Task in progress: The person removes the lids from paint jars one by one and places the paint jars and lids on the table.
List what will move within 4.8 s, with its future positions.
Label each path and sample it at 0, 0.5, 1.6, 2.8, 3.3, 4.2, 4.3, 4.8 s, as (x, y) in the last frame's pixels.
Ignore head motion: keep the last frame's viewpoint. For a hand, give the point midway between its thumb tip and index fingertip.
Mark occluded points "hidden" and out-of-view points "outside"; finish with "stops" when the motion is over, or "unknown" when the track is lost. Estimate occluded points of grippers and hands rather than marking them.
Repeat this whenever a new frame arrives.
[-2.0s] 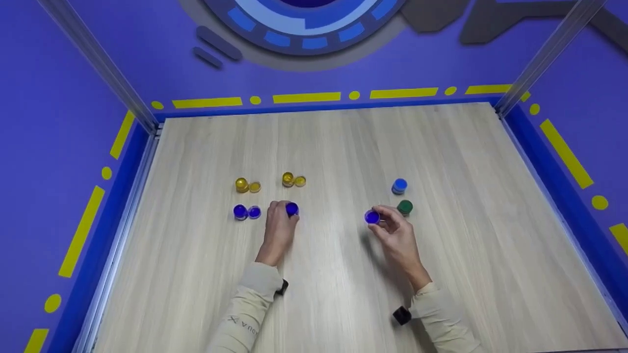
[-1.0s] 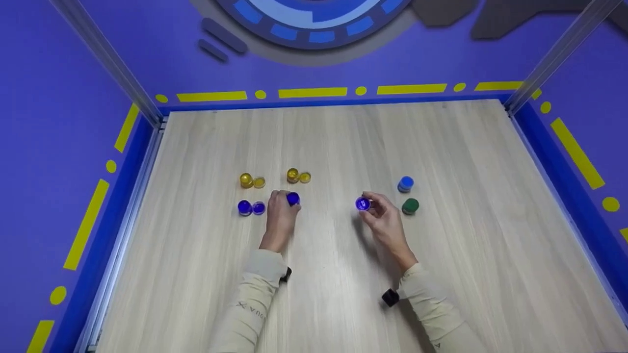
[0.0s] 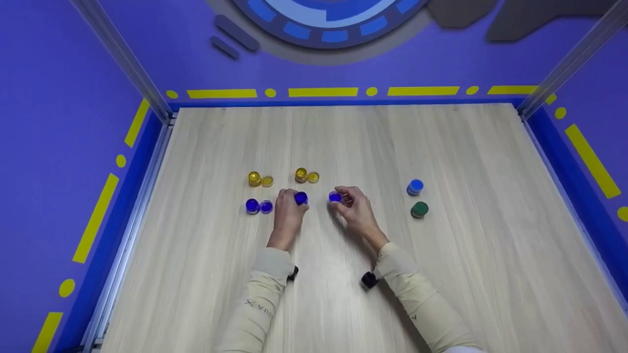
purple jar lid: (335, 198) (320, 200) stops
right hand: (338, 200) (324, 203) (319, 202) (363, 213) (402, 223) (437, 205) (430, 207) (419, 208)

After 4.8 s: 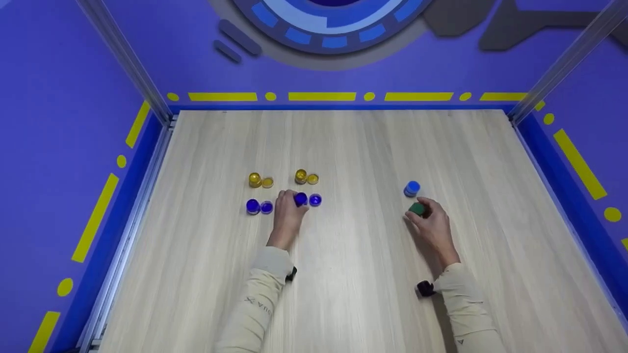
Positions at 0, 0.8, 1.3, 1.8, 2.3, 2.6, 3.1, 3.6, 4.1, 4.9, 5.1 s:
green paint jar: (417, 210) (387, 223) (361, 231) (342, 236) (330, 241) (328, 242) stops
green jar lid: (418, 208) (387, 221) (361, 229) (342, 234) (330, 238) stops
left hand: (307, 205) (307, 206) (302, 208) (312, 226) (329, 245) stops
right hand: (416, 209) (385, 226) (360, 236) (340, 240) (333, 241) (331, 244) (329, 246) (328, 246) (330, 242) (329, 247) (327, 247)

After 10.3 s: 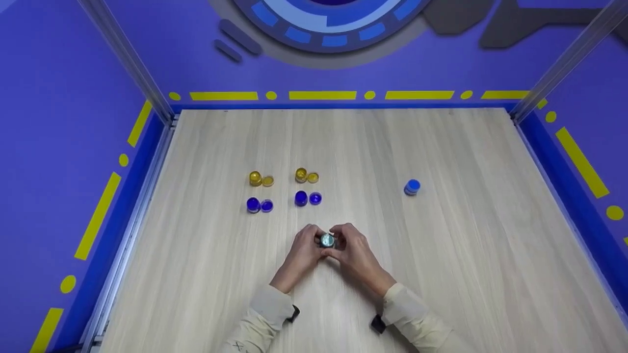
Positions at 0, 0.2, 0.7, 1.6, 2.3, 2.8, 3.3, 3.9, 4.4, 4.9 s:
green paint jar: (326, 241) (326, 241) (325, 241) (329, 242) (341, 230) (346, 215) (350, 199) (348, 182) (347, 175) (346, 172)
green jar lid: (328, 239) (328, 240) (327, 240) (354, 230) (382, 226) (387, 224) (387, 223) (386, 219) (389, 206) (385, 178)
left hand: (331, 248) (330, 247) (326, 248) (333, 246) (345, 233) (351, 219) (354, 205) (351, 189) (350, 182) (350, 180)
right hand: (329, 245) (329, 245) (329, 245) (355, 234) (384, 230) (389, 228) (392, 227) (390, 225) (394, 213) (387, 182)

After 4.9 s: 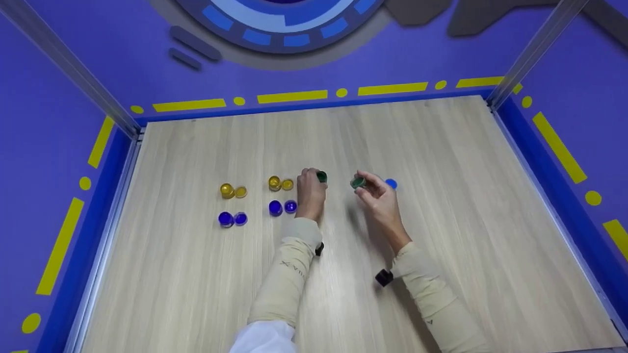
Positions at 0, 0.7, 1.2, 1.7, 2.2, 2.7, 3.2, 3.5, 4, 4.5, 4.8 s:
green jar lid: (357, 182) (347, 169) (342, 173) (335, 178) stops
right hand: (361, 185) (349, 171) (342, 177) (336, 183) (336, 183) (349, 190) (377, 211) (403, 208) (410, 196) (393, 189) (389, 190)

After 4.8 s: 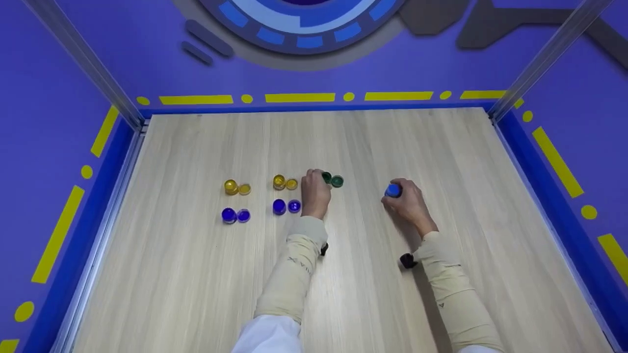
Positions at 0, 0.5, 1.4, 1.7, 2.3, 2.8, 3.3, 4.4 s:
light blue paint jar: (392, 191) (385, 200) (366, 228) (359, 236) (339, 248) (329, 255) stops
left hand: (331, 184) (330, 183) (328, 204) (332, 228) (329, 257) (331, 261) stops
right hand: (392, 194) (385, 206) (365, 235) (358, 240) (340, 253) (336, 258) (332, 261) (328, 261)

